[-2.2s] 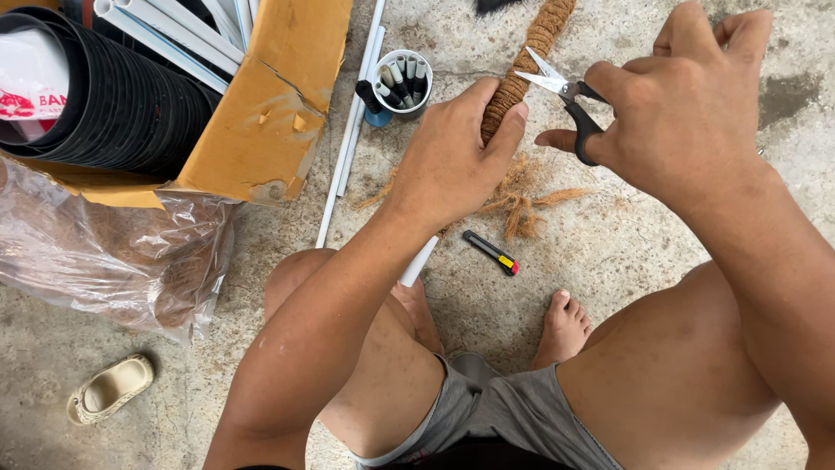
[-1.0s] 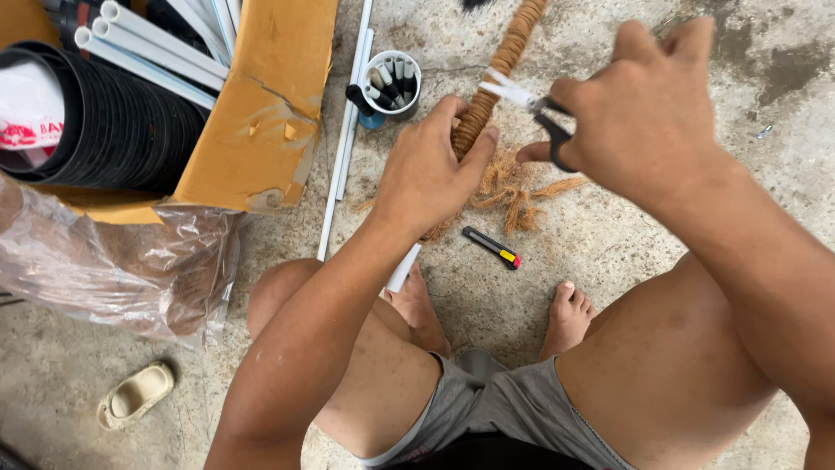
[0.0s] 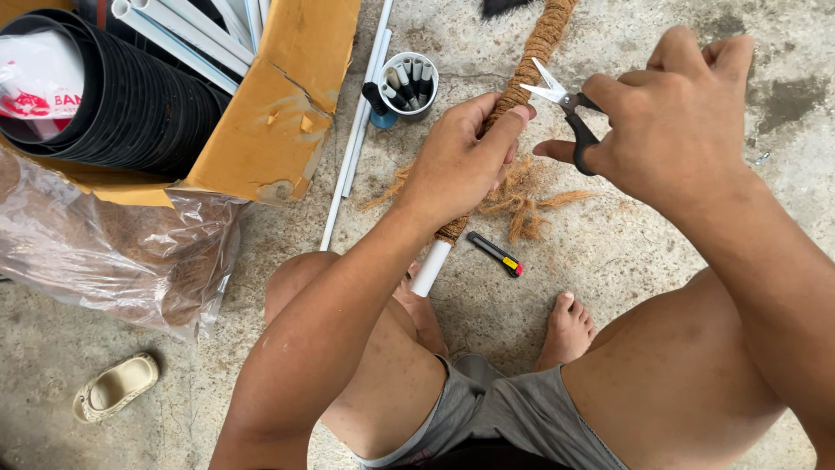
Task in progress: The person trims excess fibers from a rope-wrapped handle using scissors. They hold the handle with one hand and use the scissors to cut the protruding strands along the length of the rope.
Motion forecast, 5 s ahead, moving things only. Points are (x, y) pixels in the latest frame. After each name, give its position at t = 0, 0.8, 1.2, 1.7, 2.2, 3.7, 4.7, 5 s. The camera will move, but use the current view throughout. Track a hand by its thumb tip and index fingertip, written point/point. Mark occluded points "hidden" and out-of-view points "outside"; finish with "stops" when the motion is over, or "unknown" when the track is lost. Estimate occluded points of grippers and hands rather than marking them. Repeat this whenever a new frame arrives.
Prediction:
brown rope-wrapped pipe: (506, 111) (539, 104) (558, 85) (531, 87) (522, 93) (524, 97) (587, 94) (617, 66)
black-handled scissors: (570, 104) (669, 34) outside (587, 84) (582, 92) (587, 88) (642, 106) (666, 101)
left hand: (529, 112)/(524, 140) (564, 131)/(538, 104) (559, 124)/(555, 127) (524, 108)/(542, 127) (528, 114)/(515, 116) (535, 117)/(517, 124) (583, 116)/(573, 132) (615, 82)/(612, 103)
right hand: (558, 150)/(612, 105) (600, 57)/(604, 49) (627, 25)/(628, 25) (576, 93)/(621, 79) (578, 101)/(621, 102) (570, 105)/(628, 101) (588, 120)/(644, 103) (606, 136)/(644, 145)

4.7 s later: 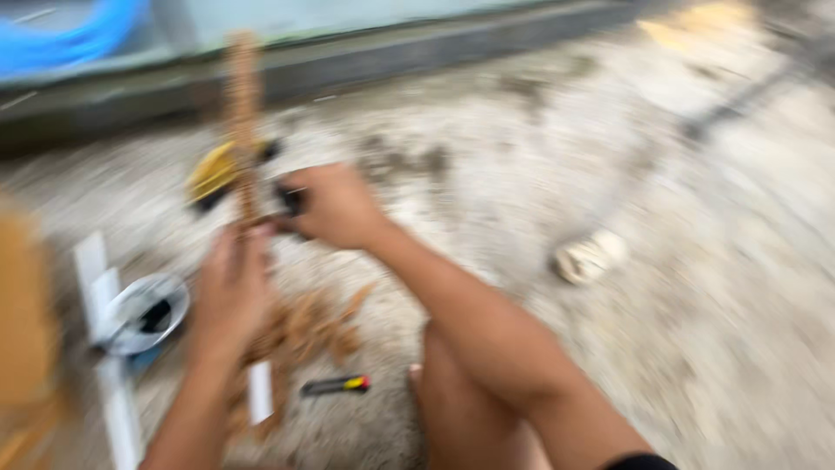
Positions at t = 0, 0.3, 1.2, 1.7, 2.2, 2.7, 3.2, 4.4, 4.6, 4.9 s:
brown rope-wrapped pipe: (249, 215) (260, 189) (271, 198) (235, 201) (219, 213) (183, 250) (203, 256) stops
black-handled scissors: (287, 202) (304, 191) (301, 163) (320, 169) (299, 188) (258, 222) (257, 233) (288, 214) (276, 225) (270, 225)
left hand: (256, 229)/(265, 240) (267, 198)/(279, 208) (287, 214)/(297, 215) (248, 216)/(262, 227) (219, 227)/(240, 223) (197, 255)/(200, 254) (219, 264)/(192, 254) (222, 262)/(203, 266) (214, 257)/(215, 267) (218, 258)/(213, 263)
right hand: (261, 229)/(288, 200) (289, 229)/(319, 218) (283, 197)/(311, 199) (296, 199)/(329, 201) (286, 217)/(299, 181) (263, 235)/(280, 212) (263, 249)/(288, 223) (292, 261)/(318, 227) (279, 257)/(304, 222) (271, 256)/(298, 222)

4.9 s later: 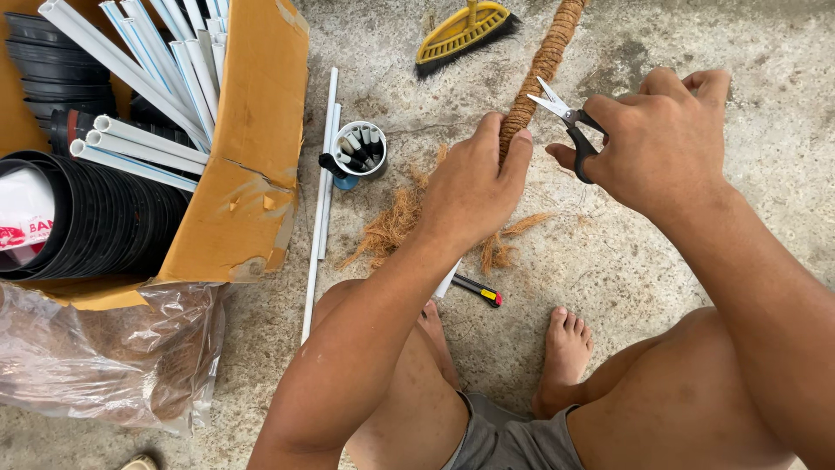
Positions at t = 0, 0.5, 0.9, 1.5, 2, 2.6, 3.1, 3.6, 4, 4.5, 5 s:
brown rope-wrapped pipe: (511, 128) (517, 126) (509, 130) (512, 135) (506, 139) (507, 137) (515, 137) (499, 129) (483, 139) (481, 144) (472, 144)
black-handled scissors: (573, 120) (569, 118) (576, 125) (567, 135) (564, 135) (551, 151) (566, 131) (595, 121) (543, 140) (525, 161) (523, 163)
left hand: (525, 134)/(505, 138) (526, 141)/(502, 134) (523, 145)/(496, 130) (524, 149)/(498, 127) (525, 151)/(493, 133) (527, 162)/(496, 153) (545, 159)/(539, 150) (529, 159)/(530, 125) (433, 79)/(527, 111) (418, 95)/(516, 139) (401, 96)/(509, 142)
right hand: (554, 156)/(604, 130) (562, 136)/(614, 123) (560, 154)/(610, 139) (554, 171)/(599, 144) (552, 176)/(598, 155) (548, 180)/(595, 165) (558, 161)/(600, 126) (569, 164)/(618, 141) (533, 169)/(580, 138) (527, 189)/(561, 155) (520, 194)/(553, 161)

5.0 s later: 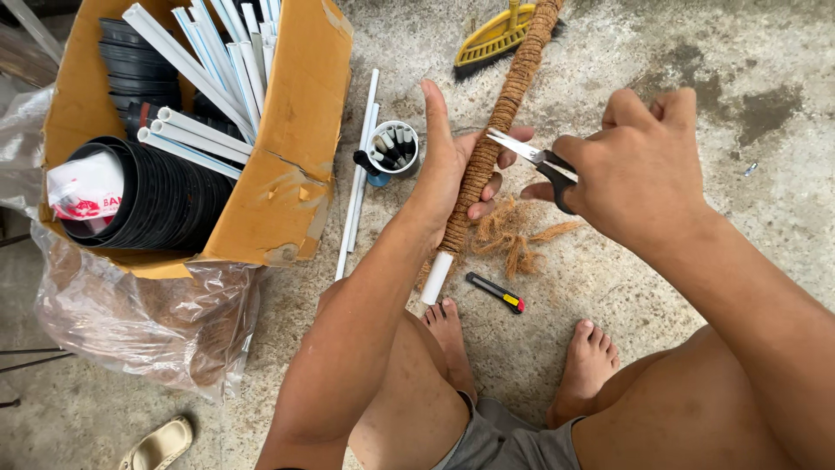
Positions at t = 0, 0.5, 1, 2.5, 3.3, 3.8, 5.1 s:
brown rope-wrapped pipe: (491, 142) (498, 151) (496, 156) (490, 160) (509, 139) (513, 134) (520, 135)
black-handled scissors: (543, 162) (541, 167) (538, 172) (531, 179) (558, 137) (593, 113) (583, 143)
left hand: (423, 95)/(531, 141) (432, 97)/(537, 146) (439, 100)/(534, 153) (424, 100)/(529, 150) (527, 151)/(540, 145) (532, 141)/(528, 141) (536, 150)/(514, 144)
right hand: (538, 192)/(573, 160) (531, 209)/(568, 155) (534, 209)/(577, 172) (532, 209)/(582, 176) (558, 160)/(588, 130) (565, 158)/(634, 125) (566, 189)/(614, 152)

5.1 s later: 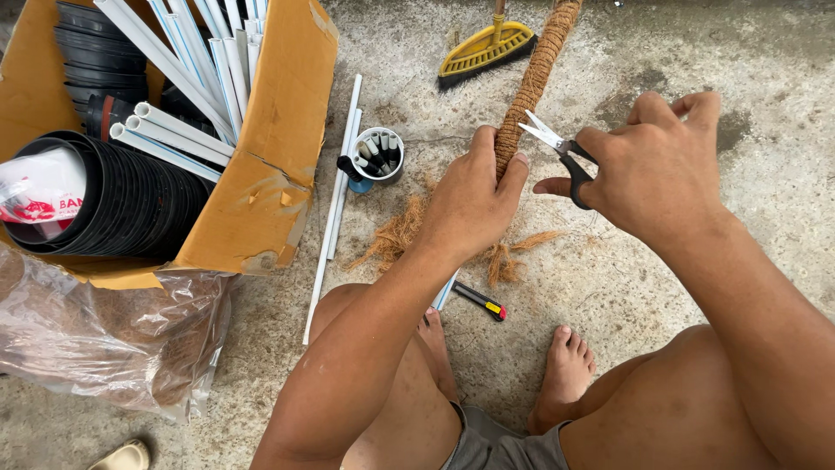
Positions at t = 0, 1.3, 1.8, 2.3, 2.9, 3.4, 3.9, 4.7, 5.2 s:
black-handled scissors: (565, 150) (571, 144) (566, 118) (561, 123) (558, 118) (576, 126) (580, 120) (567, 133) (592, 126)
left hand: (523, 157)/(500, 150) (514, 141)/(492, 131) (520, 143)/(493, 132) (519, 145)/(490, 128) (520, 153)/(495, 146) (515, 150)/(491, 143) (519, 163)/(492, 143) (499, 175)/(490, 147) (515, 165)/(491, 149)
right hand: (549, 195)/(594, 160) (553, 181)/(605, 148) (553, 143)/(602, 119) (531, 165)/(583, 135) (542, 151)/(591, 127) (554, 159)/(602, 139) (577, 144)/(621, 133) (563, 174)/(613, 159) (566, 168)/(616, 142)

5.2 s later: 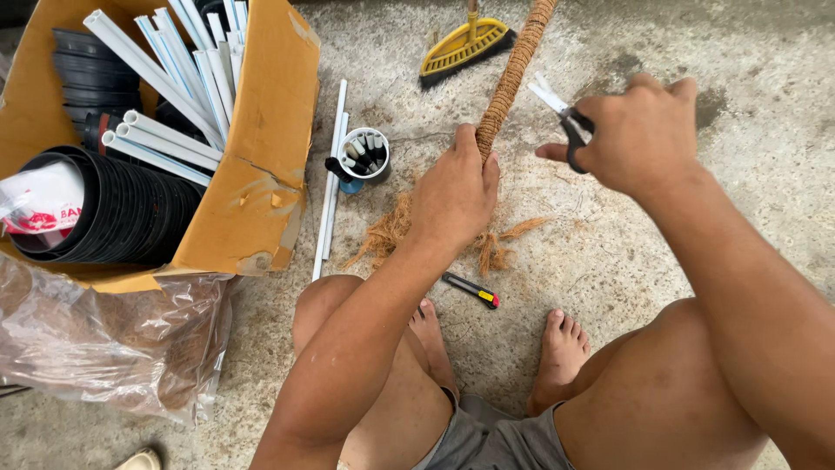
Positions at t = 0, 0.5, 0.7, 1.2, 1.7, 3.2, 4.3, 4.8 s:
brown rope-wrapped pipe: (483, 144) (489, 150) (486, 134) (499, 128) (485, 137) (517, 131) (557, 108) (561, 116)
black-handled scissors: (568, 117) (549, 121) (555, 124) (562, 70) (540, 93) (578, 117) (632, 103) (619, 108)
left hand: (494, 155)/(472, 142) (502, 163)/(480, 156) (505, 153)/(489, 153) (520, 163)/(501, 163) (480, 115)/(511, 117) (524, 122)/(527, 136) (547, 106)/(582, 120) (555, 112)/(579, 131)
right hand: (544, 159)/(591, 133) (531, 140)/(574, 134) (524, 132)/(553, 128) (515, 95)/(514, 70) (497, 130)/(499, 104) (576, 150)/(620, 120) (608, 127)/(663, 102) (602, 131)/(657, 107)

